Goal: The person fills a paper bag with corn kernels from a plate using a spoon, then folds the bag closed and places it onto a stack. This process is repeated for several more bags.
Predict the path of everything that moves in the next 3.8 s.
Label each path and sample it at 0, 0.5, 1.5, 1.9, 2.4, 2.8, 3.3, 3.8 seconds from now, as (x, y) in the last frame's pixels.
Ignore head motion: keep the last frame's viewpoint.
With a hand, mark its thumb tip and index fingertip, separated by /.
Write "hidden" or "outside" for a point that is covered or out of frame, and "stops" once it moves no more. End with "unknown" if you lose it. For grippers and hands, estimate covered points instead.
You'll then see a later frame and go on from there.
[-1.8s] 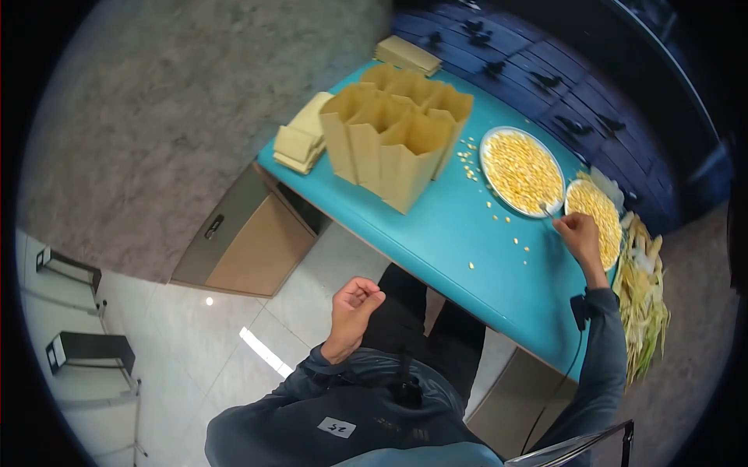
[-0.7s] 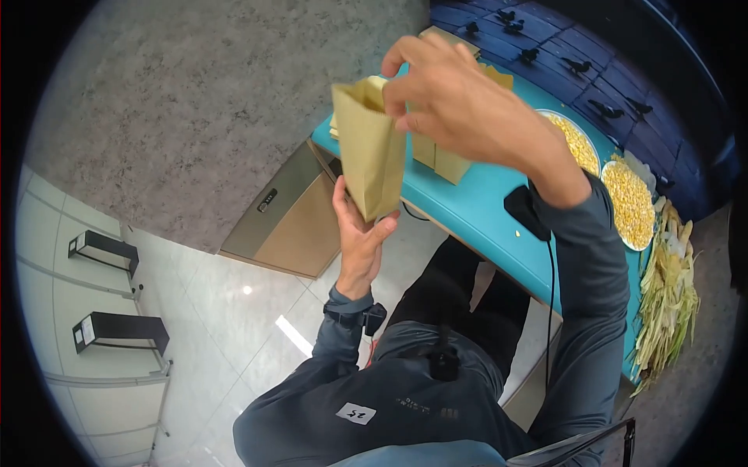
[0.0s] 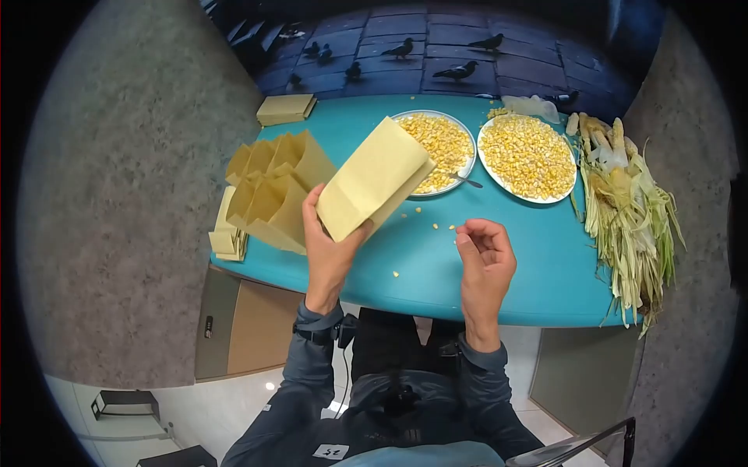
brown paper bag: (374, 179) (386, 151) (387, 137) (392, 134) (384, 134) (383, 131) (386, 125) (385, 120)
left hand: (370, 222)/(327, 184) (390, 177)/(349, 141) (398, 152)/(347, 118) (408, 139)/(356, 109) (398, 136)/(350, 109) (398, 130)/(350, 106) (404, 122)/(351, 97) (402, 121)/(347, 94)
right hand: (460, 233)/(466, 223) (505, 231)/(509, 225) (496, 235)/(499, 230) (497, 238)/(500, 233) (497, 240)/(500, 236) (501, 240)/(504, 235) (494, 238)/(496, 234) (493, 237)/(496, 233)

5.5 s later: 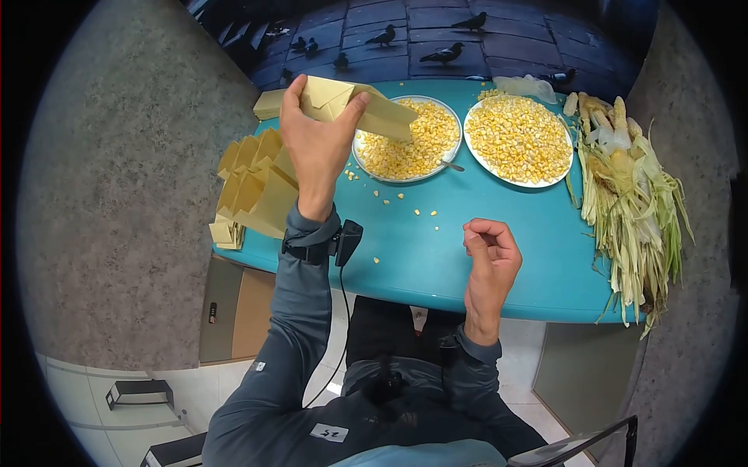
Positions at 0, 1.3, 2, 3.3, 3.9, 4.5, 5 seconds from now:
brown paper bag: (358, 110) (348, 120) (375, 229) (337, 209) (326, 248) (227, 306) (218, 236)
left hand: (366, 96)/(306, 81) (352, 110)/(292, 95) (351, 290)/(305, 233) (339, 267)/(329, 245) (322, 291)/(323, 277) (243, 331)/(244, 323) (257, 327)/(249, 321)
right hand: (468, 229)/(472, 226) (460, 234)/(464, 230) (383, 238)/(402, 206) (378, 245)/(395, 216) (340, 277)/(337, 259) (259, 326)/(264, 327) (227, 249)/(230, 252)

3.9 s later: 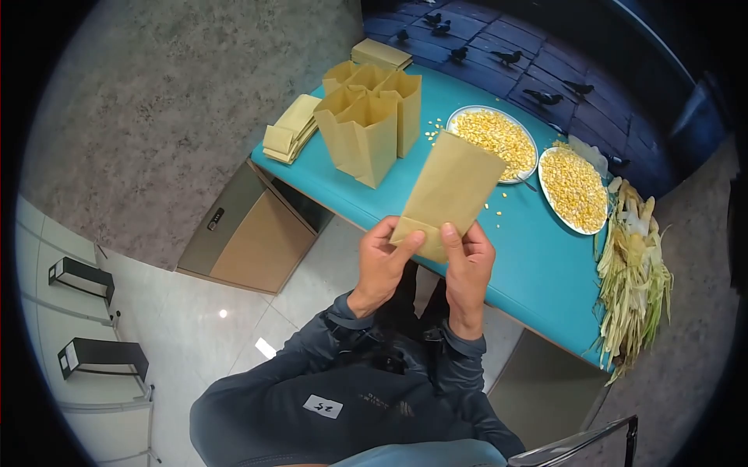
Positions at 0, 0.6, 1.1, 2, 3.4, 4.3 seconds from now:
brown paper bag: (450, 194) (275, 211) (284, 139) (288, 121) (293, 125) (293, 125)
brown paper bag: (339, 77) (339, 77) (339, 77) (339, 77) (340, 76) (427, 165)
left hand: (419, 232)/(419, 220) (281, 245)/(282, 237) (290, 248)/(282, 239) (307, 262)/(299, 260) (322, 253)/(314, 250) (439, 228)/(390, 181)
right hand: (452, 224)/(449, 208) (307, 245)/(308, 249) (289, 156)/(289, 160) (283, 139)/(286, 147) (341, 61)/(336, 54) (503, 140)/(516, 111)

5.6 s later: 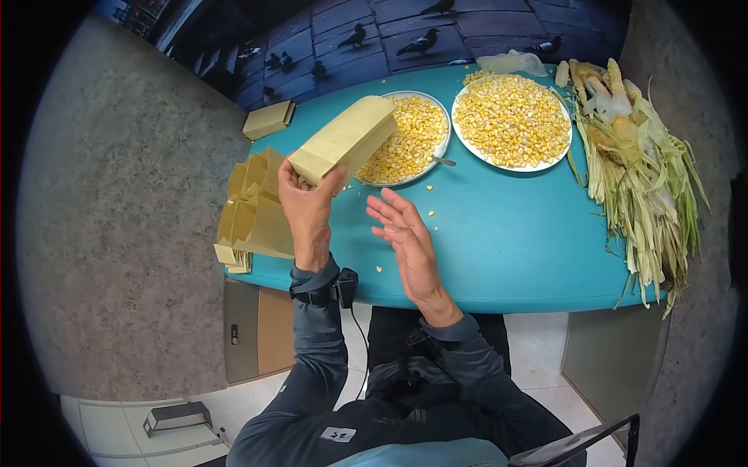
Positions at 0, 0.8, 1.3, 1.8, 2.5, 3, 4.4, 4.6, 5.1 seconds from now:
brown paper bag: (345, 140) (335, 132) (340, 128) (342, 125) (340, 123) (337, 122) (336, 116) (335, 118) (333, 125)
left hand: (340, 166)/(306, 151) (329, 154)/(291, 135) (333, 143)/(292, 122) (337, 135)/(288, 117) (334, 126)/(286, 106) (329, 126)/(280, 105) (332, 114)/(280, 94) (331, 117)/(280, 99) (328, 120)/(277, 101)
right hand: (391, 224)/(383, 190) (404, 221)/(389, 194) (399, 227)/(383, 200) (405, 226)/(389, 199) (408, 227)/(390, 205) stops

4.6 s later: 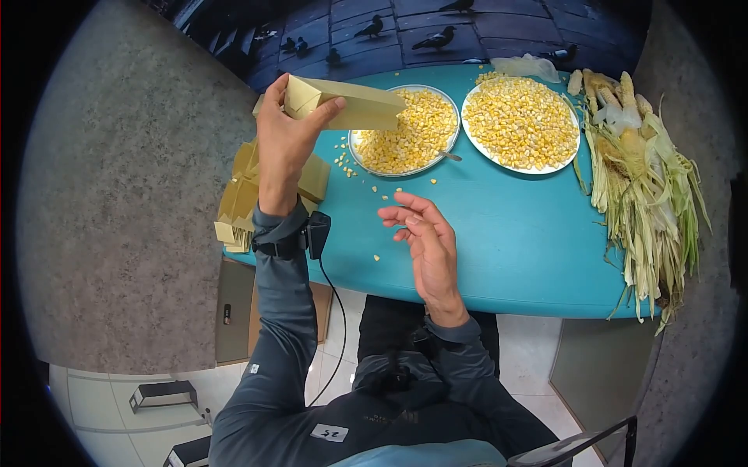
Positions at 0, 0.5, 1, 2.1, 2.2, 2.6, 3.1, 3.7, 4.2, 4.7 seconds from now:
brown paper bag: (346, 104) (343, 110) (336, 102) (381, 168) (398, 204) (346, 255) (326, 273) (310, 289) (287, 291) (343, 262)
left hand: (342, 102)/(293, 81) (339, 104)/(290, 83) (333, 98)/(280, 80) (378, 208)/(313, 168) (394, 243)/(326, 198) (319, 298)/(308, 260) (313, 318)/(297, 281) (293, 315)/(299, 293) (270, 322)/(273, 297) (338, 286)/(321, 277)
right hand: (411, 215)/(396, 196) (409, 215)/(393, 197) (406, 215)/(389, 197) (402, 219)/(393, 196) (392, 230)/(396, 198) (329, 300)/(346, 248) (320, 301)/(329, 274) (309, 302)/(315, 281) (290, 301)/(293, 284) (350, 269)/(353, 240)

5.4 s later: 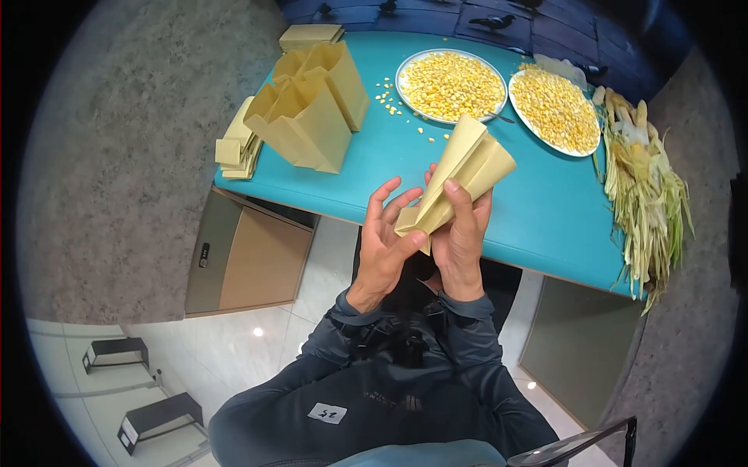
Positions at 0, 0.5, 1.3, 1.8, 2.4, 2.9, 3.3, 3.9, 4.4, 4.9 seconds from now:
brown paper bag: (459, 179) (428, 105) (437, 46) (446, 49) (457, 60) (477, 166) (445, 173) (260, 200) (224, 162) (232, 214)
left hand: (423, 230)/(405, 180) (418, 135)/(369, 93) (456, 53)/(397, 11) (460, 40)/(400, 7) (463, 62)/(401, 11) (451, 215)/(399, 157) (415, 195)/(406, 169) (257, 251)/(273, 237) (248, 266)/(248, 254) (246, 226)/(254, 218)
right hand: (450, 181)/(466, 155) (488, 180)/(497, 157) (510, 189)/(506, 157) (510, 189)/(504, 155) (503, 185)/(492, 156) (460, 183)/(466, 165) (447, 180)/(446, 171) (288, 258)/(294, 265) (255, 177)/(259, 187) (271, 218)/(281, 221)

